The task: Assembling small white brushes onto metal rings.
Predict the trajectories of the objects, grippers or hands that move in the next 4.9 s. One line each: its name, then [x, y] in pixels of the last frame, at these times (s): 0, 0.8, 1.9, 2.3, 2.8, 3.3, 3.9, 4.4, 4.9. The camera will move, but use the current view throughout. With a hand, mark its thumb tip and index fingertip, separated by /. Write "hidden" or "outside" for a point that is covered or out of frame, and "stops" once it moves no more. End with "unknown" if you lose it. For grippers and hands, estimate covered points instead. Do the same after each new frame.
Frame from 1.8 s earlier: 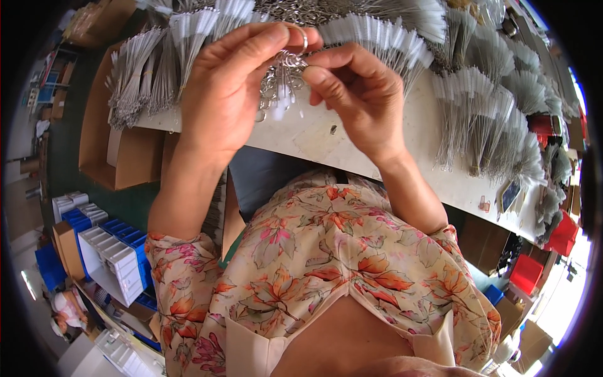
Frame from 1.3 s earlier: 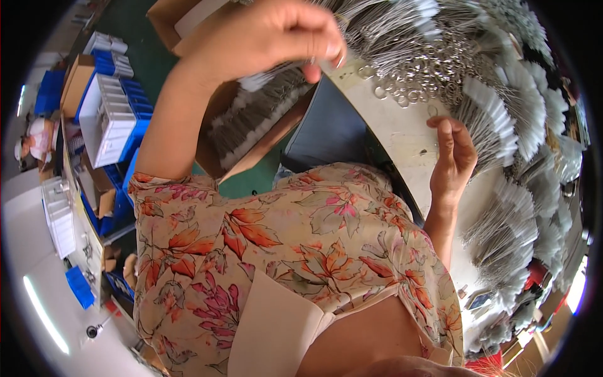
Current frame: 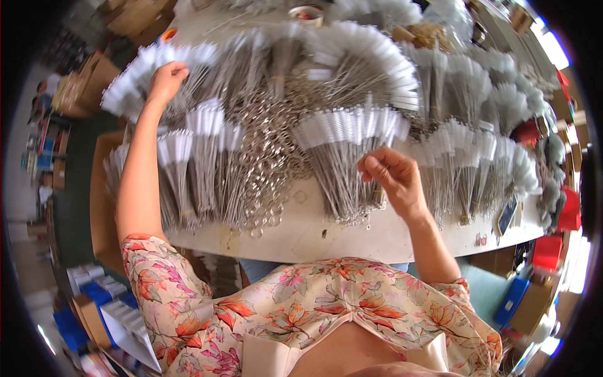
bunch of white wire brushes: hidden [377, 34] [454, 117] [482, 71] [439, 33] [421, 49] [373, 131] [412, 220] [426, 228]
left hand: [186, 70]/[186, 68] [233, 27]/[230, 30] [209, 71]/[210, 71] [186, 154]/[195, 139] [198, 208]/[211, 201] [219, 215]/[233, 217] [367, 169]/[368, 158] [365, 249]/[368, 240] [347, 266]/[345, 256]
right hand: [369, 163]/[361, 163] [365, 49]/[367, 52] [477, 124]/[474, 119] [492, 87]/[494, 88] [429, 53]/[429, 49] [421, 63]/[426, 64] [363, 159]/[349, 147] [409, 213]/[397, 214] [354, 259]/[355, 262]

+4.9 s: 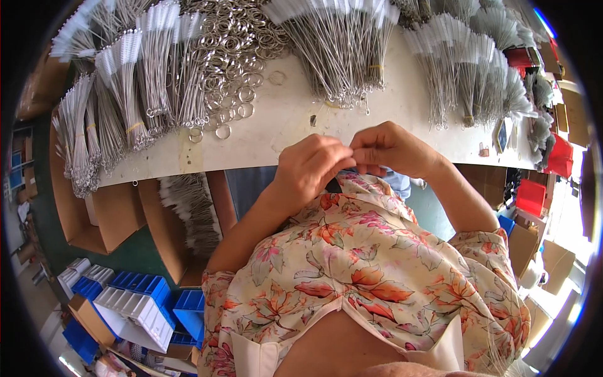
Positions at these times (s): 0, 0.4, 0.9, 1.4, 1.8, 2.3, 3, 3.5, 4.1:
bunch of white wire brushes: [434, 117] [442, 127] [366, 135] [397, 101] [319, 119] [291, 105] [343, 126] stops
metal ring: hidden hidden [299, 104] [291, 127] [297, 119] [284, 91] [278, 150] stops
bunch of white wire brushes: hidden hidden hidden hidden hidden hidden hidden outside [367, 49]
left hand: [349, 161]/[346, 145] [279, 87]/[275, 76] [287, 86]/[290, 82] [292, 138]/[294, 102] [303, 123]/[299, 92] [280, 96]/[286, 61] [193, 61]/[182, 69] [190, 20]/[191, 22] [96, 118]/[93, 124]
right hand: [356, 153]/[357, 159] [384, 124]/[385, 122] [327, 134]/[320, 124] [321, 150]/[316, 140] [333, 121]/[324, 121] [307, 103]/[305, 102] [333, 25]/[338, 19] outside [395, 54]/[393, 41]

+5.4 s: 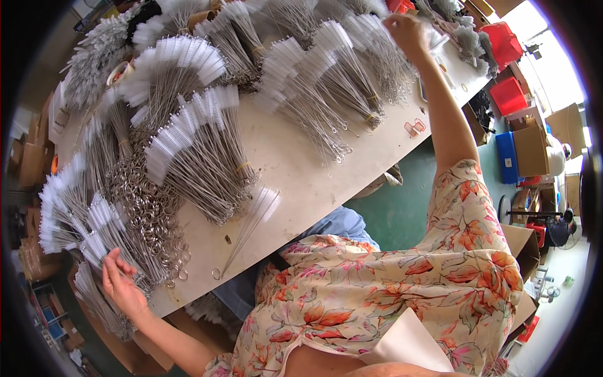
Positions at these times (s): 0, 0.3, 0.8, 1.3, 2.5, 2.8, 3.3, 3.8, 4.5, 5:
bunch of white wire brushes: [248, 228] [248, 228] hidden hidden [260, 206] [219, 264] [204, 261] [229, 270] [226, 265] [221, 261]
metal ring: [216, 273] hidden hidden hidden [203, 261] [196, 287] [173, 282] [168, 276] [171, 271] [163, 276]
bunch of white wire brushes: hidden [272, 52] [247, 246] [223, 263] [263, 223] [239, 266] [174, 278] [183, 281] [188, 277] [206, 285]
left hand: [105, 259]/[113, 248] [198, 202]/[195, 180] [244, 220]/[238, 216] [231, 298]/[200, 245] [202, 265]/[200, 263] [188, 289]/[188, 281] [173, 289]/[148, 276] [164, 287]/[150, 261] [170, 280]/[152, 257] [150, 276]/[157, 269]
right hand: [389, 24]/[386, 21] [268, 64]/[248, 70] [220, 177]/[204, 189] [219, 264]/[223, 265] [229, 262]/[229, 261] [222, 281]/[218, 278] [177, 283]/[174, 275] [185, 283]/[182, 273] [178, 268]/[172, 264] [179, 274]/[179, 270]

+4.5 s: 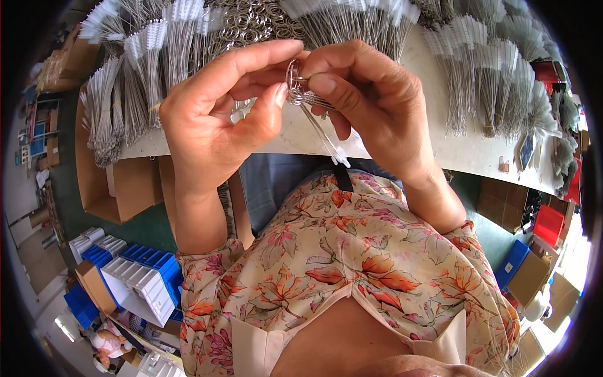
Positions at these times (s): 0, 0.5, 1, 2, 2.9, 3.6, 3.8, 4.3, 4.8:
bunch of white wire brushes: [322, 134] [321, 128] [254, 147] [186, 201] hidden hidden hidden hidden hidden
metal ring: [292, 78] [275, 76] [248, 101] hidden hidden hidden hidden hidden hidden
bunch of white wire brushes: [316, 100] [329, 128] [251, 155] [186, 201] hidden hidden hidden hidden hidden
left hand: [275, 90]/[283, 43] [253, 62]/[271, 64] [235, 99]/[258, 87] [221, 176]/[223, 178] [81, 143]/[85, 138] [137, 8]/[132, 14] [123, 18]/[120, 23] outside outside
right hand: [318, 78]/[307, 69] [308, 87]/[302, 87] [287, 105]/[280, 103] [272, 159]/[269, 154] [294, 105]/[291, 103] outside outside unknown

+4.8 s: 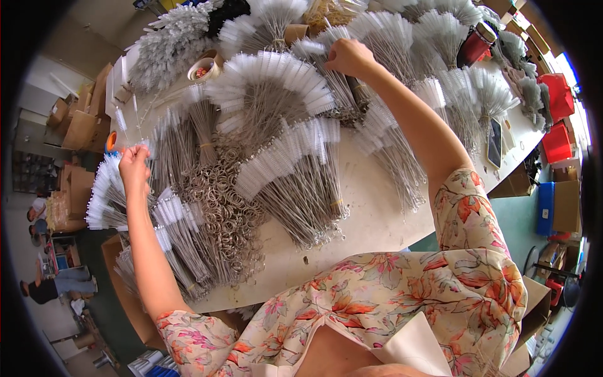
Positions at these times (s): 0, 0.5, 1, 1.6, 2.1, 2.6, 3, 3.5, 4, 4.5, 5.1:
bunch of white wire brushes: [318, 49] [311, 43] hidden hidden [272, 179] [313, 215] [293, 257] [397, 211] [286, 236] [292, 262] [319, 240]
metal ring: hidden hidden hidden hidden hidden hidden hidden hidden [243, 242] [255, 256] [266, 278]
left hand: [145, 148]/[145, 149] [186, 204]/[189, 192] [198, 229]/[211, 221] [217, 221]/[231, 215] [273, 201]/[262, 190] [275, 247]/[259, 245] [287, 276]/[273, 256] [262, 251]/[257, 247] [238, 234]/[241, 232] [250, 256]/[251, 245] [260, 279]/[263, 267]
right hand: [327, 63]/[331, 59] [326, 54]/[333, 52] [373, 23]/[380, 20] outside [270, 209]/[254, 198] [296, 194]/[286, 197] [291, 266]/[290, 264] [345, 237]/[346, 232] [287, 245]/[287, 242] [263, 272]/[260, 268] [290, 275]/[277, 278]

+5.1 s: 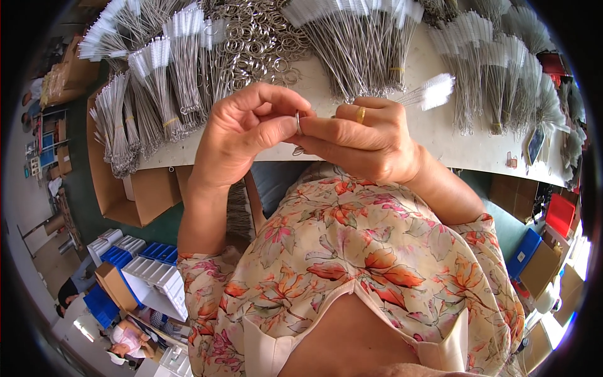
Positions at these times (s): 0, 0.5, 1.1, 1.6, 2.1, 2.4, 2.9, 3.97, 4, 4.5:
bunch of white wire brushes: [396, 102] [297, 99] [293, 108] [371, 120] [355, 126] stops
metal ring: [298, 123] [290, 105] [286, 102] [288, 126] [287, 147] stops
bunch of white wire brushes: hidden hidden hidden hidden hidden hidden outside [458, 35] [464, 34] [523, 55]
left hand: [287, 120]/[300, 101] [286, 110]/[272, 74] [278, 110]/[272, 77] [213, 56]/[203, 51] [224, 66]/[216, 67] [220, 49]/[213, 53] [140, 87]/[133, 103] [144, 40]/[152, 26] [155, 32]/[165, 19] [241, 28]/[259, 35]
right hand: [328, 142]/[312, 135] [308, 102]/[297, 110] [298, 111]/[300, 113] [312, 135]/[302, 129] [357, 27]/[364, 22] [359, 24]/[362, 21] [372, 17]/[370, 20] [474, 60]/[472, 59] [475, 58]/[473, 57] [522, 68]/[523, 68]

